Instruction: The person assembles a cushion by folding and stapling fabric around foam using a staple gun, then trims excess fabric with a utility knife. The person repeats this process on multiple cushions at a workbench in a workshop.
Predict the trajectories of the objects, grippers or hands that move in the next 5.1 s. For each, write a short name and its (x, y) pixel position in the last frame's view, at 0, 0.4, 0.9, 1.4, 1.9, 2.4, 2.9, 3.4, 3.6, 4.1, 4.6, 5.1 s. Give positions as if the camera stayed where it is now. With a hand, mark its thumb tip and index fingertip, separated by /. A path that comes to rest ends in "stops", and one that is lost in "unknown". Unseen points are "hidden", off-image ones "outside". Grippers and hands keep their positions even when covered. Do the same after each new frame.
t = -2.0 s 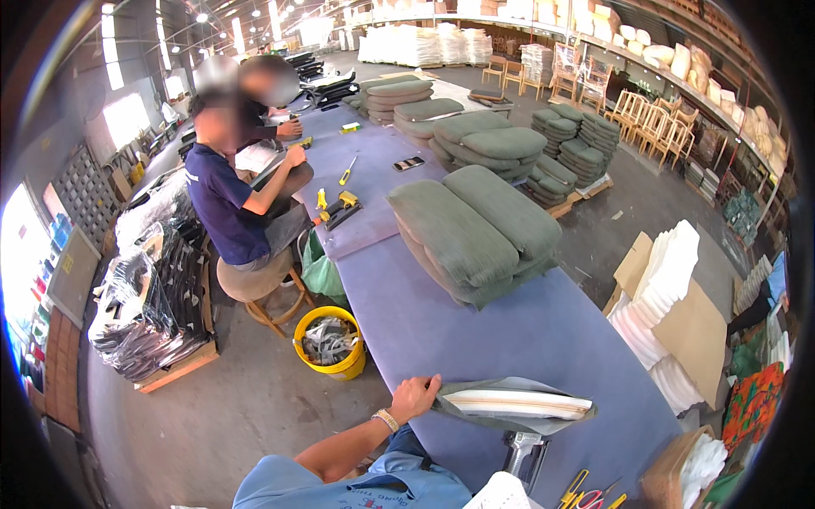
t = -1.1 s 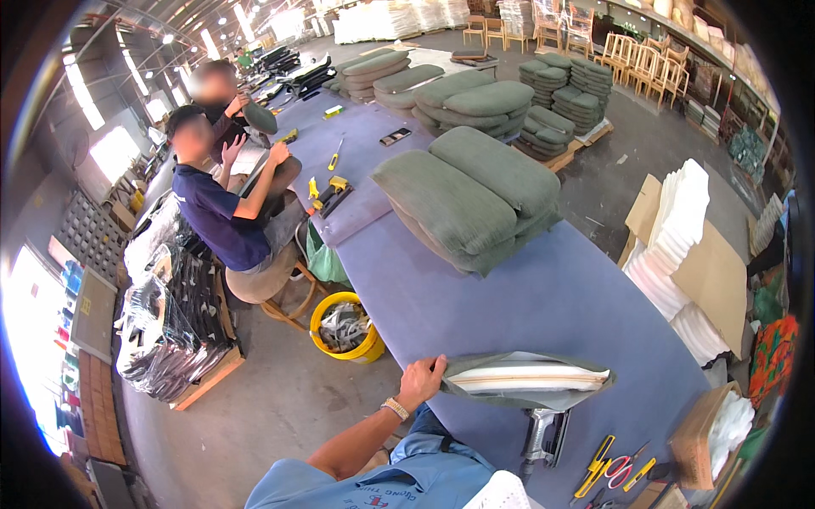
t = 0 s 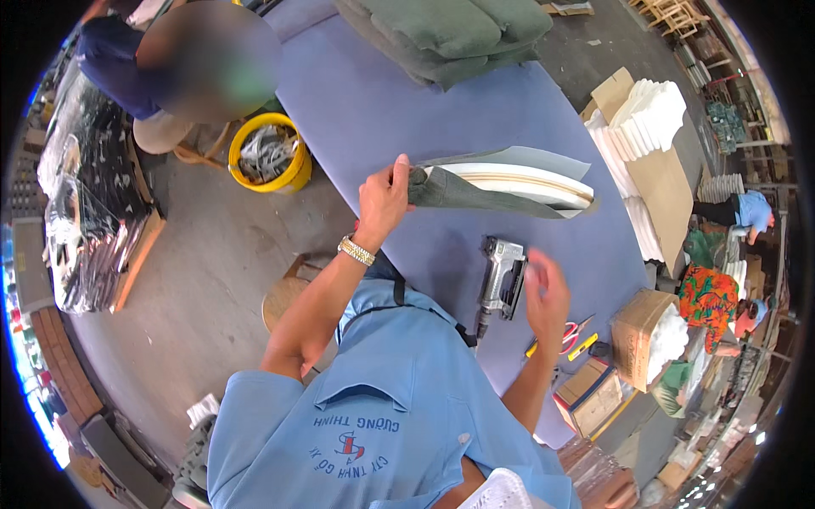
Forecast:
green fabric-covered foam cushion: (502, 183) (488, 192) (486, 201) (485, 210) (493, 183) (482, 178) (469, 172) (484, 165) (488, 162) (490, 168) (493, 175) (489, 184)
left hand: (403, 153)/(408, 171) (386, 165)/(392, 182) (403, 216)/(397, 185) (424, 244)/(413, 211) (420, 217)/(417, 186) (409, 211)/(421, 181) (397, 211)/(394, 180) (400, 197)/(409, 169) (396, 189)/(407, 163) (400, 196)/(407, 174) (409, 193)/(408, 175) (402, 195)/(398, 173)
right hand: (517, 286)/(524, 268) (414, 217)/(418, 209) (416, 207)/(425, 209) (428, 233)/(444, 233) (431, 197)/(442, 213) (418, 194)/(429, 214) (428, 197)/(431, 215) (416, 187)/(417, 202) (412, 177)/(413, 191) (415, 200)/(413, 210) (418, 198)/(412, 206) (454, 242)/(456, 239)

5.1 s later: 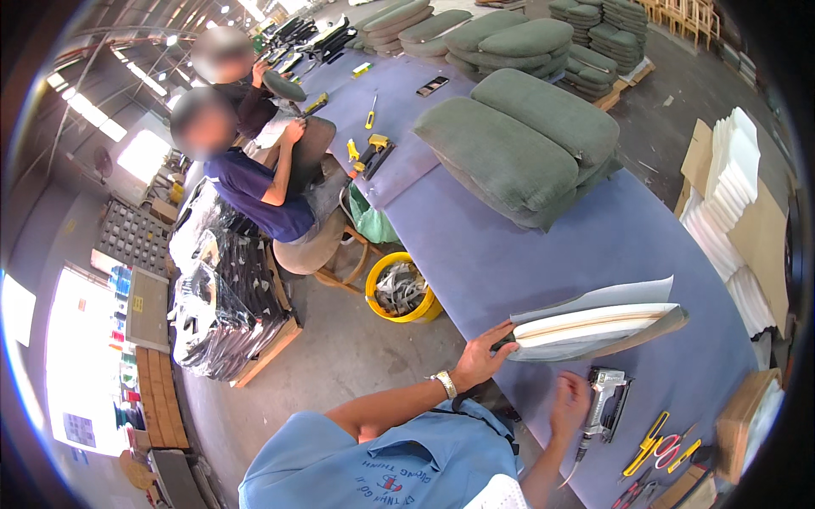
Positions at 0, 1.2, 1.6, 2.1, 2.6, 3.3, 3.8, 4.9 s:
green fabric-covered foam cushion: (591, 327) (589, 343) (588, 351) (587, 353) (587, 360) (586, 338) (587, 338) (586, 325)
silver pneumatic staple gun: (604, 402) (589, 419) (527, 405) (518, 401) (512, 410) (520, 387) (514, 387) (509, 378)
left hand: (516, 345)/(514, 324) (526, 370)/(528, 342) (519, 374)/(528, 346) (510, 382)/(531, 351) (501, 393)/(529, 364) (510, 364)/(519, 335) (508, 361)/(522, 337) (501, 352)/(520, 326)
right hand: (562, 381)/(565, 377) (579, 416)/(589, 411) (509, 413)/(524, 401) (507, 413)/(522, 397) (493, 422)/(518, 406) (508, 394)/(522, 382) (503, 393)/(517, 381) (495, 385)/(514, 370)

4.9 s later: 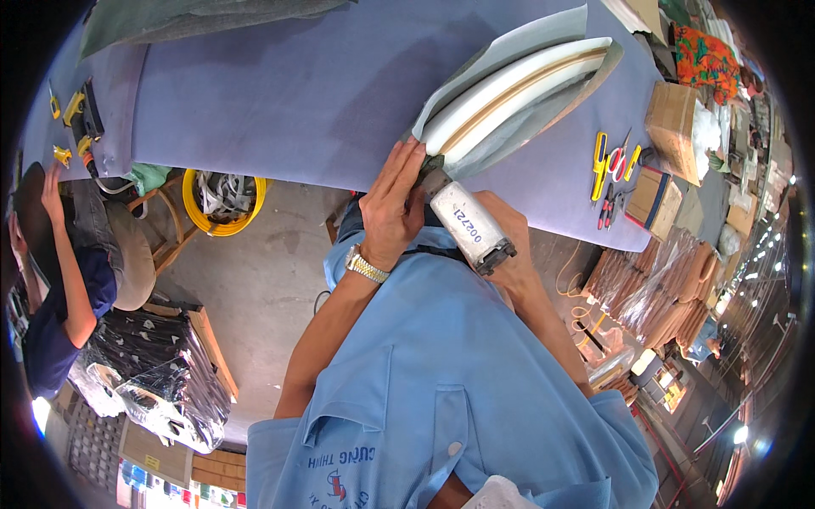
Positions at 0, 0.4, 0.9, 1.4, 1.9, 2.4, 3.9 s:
green fabric-covered foam cushion: (509, 98) (509, 99) (506, 105) (508, 102) (514, 144) (500, 136) (514, 166)
silver pneumatic staple gun: (467, 223) (459, 221) (474, 216) (524, 219) (562, 185) stops
left hand: (414, 185)/(422, 145) (414, 192)/(419, 152) (425, 191)/(414, 146) (437, 177)/(408, 139) (437, 203)/(419, 165) (452, 207)/(418, 171) (568, 201)/(530, 118)
right hand: (452, 237)/(456, 202) (452, 244)/(455, 204) (461, 228)/(463, 204) (515, 233)/(525, 212) (611, 135)/(608, 124) (589, 86)/(580, 78) (490, 168)/(491, 143)

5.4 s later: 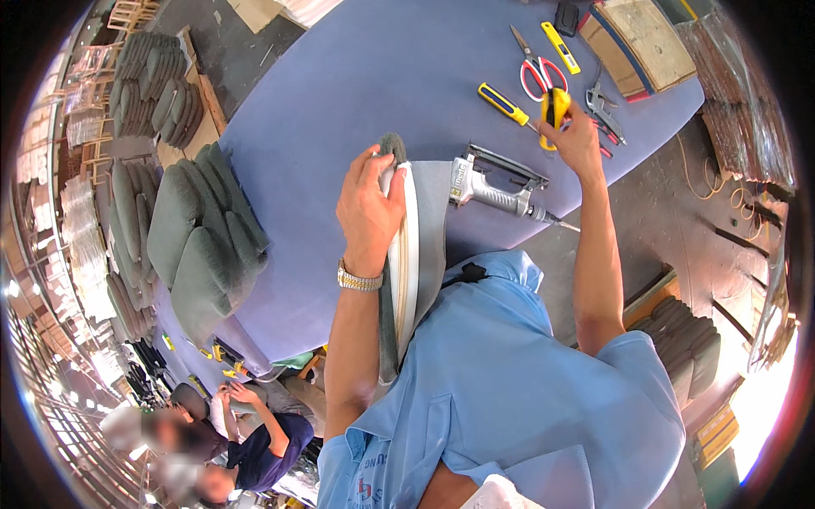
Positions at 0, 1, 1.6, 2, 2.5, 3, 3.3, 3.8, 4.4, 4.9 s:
green fabric-covered foam cushion: (407, 261) (398, 259) (399, 264) (398, 263) (400, 265) (403, 270) (403, 270) (393, 261) (383, 260) (385, 255)
large yellow utility knife: (554, 115) (426, 201) (415, 212) (415, 212) (417, 216) (419, 221) (420, 224) (420, 218) (400, 227) (412, 186)
left hand: (397, 170)/(390, 160) (379, 168)/(375, 169) (378, 163)/(374, 168) (377, 162)/(374, 167) (380, 162)/(374, 169) (379, 164)/(374, 171) (372, 163)/(369, 170) (335, 173)/(332, 173) (349, 180)/(347, 165) (369, 178)/(351, 159)
right hand: (539, 120)/(554, 111) (406, 202)/(408, 165) (395, 208)/(401, 176) (391, 212)/(401, 179) (396, 218)/(405, 187) (398, 224)/(408, 192) (400, 227)/(409, 196) (398, 219)/(400, 180) (381, 226)/(376, 191) (387, 190)/(391, 154)

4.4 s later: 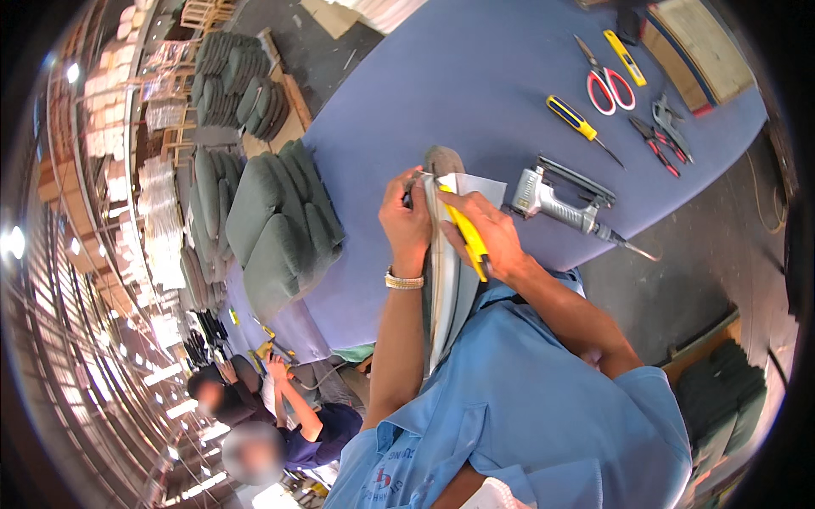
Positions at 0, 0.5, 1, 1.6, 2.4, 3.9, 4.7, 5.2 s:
green fabric-covered foam cushion: (446, 261) (448, 257) (417, 279) (395, 271) (368, 264) (380, 256) stops
large yellow utility knife: (465, 232) (465, 195) (358, 224) (346, 212) (337, 224) (342, 232) (350, 231) (352, 233)
left hand: (420, 183)/(418, 169) (438, 183)/(422, 164) (363, 238)/(350, 226) (361, 235)/(350, 227) (343, 221)/(344, 221) (351, 213)/(354, 210) (344, 214)/(350, 210) (337, 213)/(353, 213)
right hand: (446, 228)/(442, 195) (454, 194)/(459, 161) (362, 209)/(353, 177) (359, 206)/(355, 182) (357, 223)/(354, 197) (365, 226)/(354, 210) stops

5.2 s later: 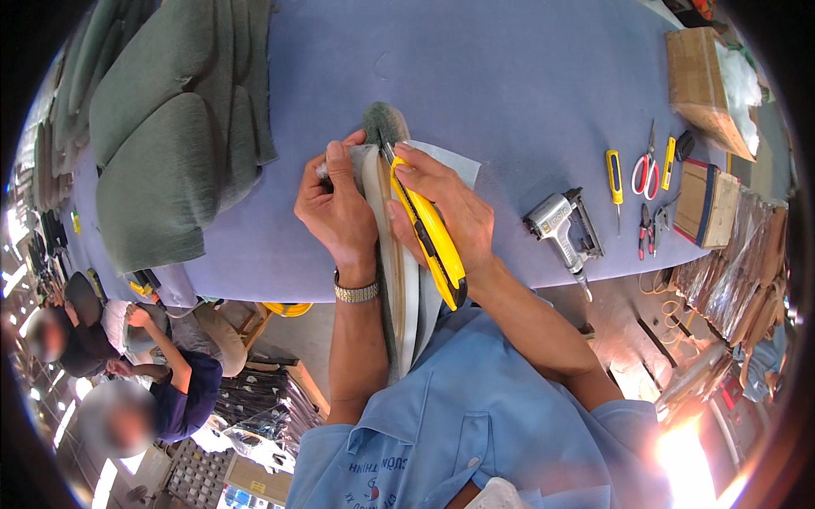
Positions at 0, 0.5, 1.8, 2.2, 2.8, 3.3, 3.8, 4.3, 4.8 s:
green fabric-covered foam cushion: (400, 252) (391, 249) (412, 252) (417, 249) (414, 246) (426, 240) (430, 246) (456, 259) (469, 252)
large yellow utility knife: (429, 230) (443, 229) (449, 222) (490, 223) (577, 194) (614, 176) (563, 200) stops
left hand: (334, 141)/(356, 148) (325, 142)/(349, 149) (353, 138)/(369, 143) (371, 142)/(373, 138) (378, 137)/(370, 128) (384, 133)/(378, 126) (401, 148)/(397, 129) (460, 178)/(433, 143) (464, 138)/(446, 121)
right hand: (394, 197)/(406, 171) (400, 198)/(415, 163) (410, 195)/(430, 161) (442, 184)/(465, 148) (555, 165)/(573, 149) (610, 156)/(621, 142) (537, 150)/(537, 110) (447, 144)/(434, 130) (470, 114)/(460, 108)

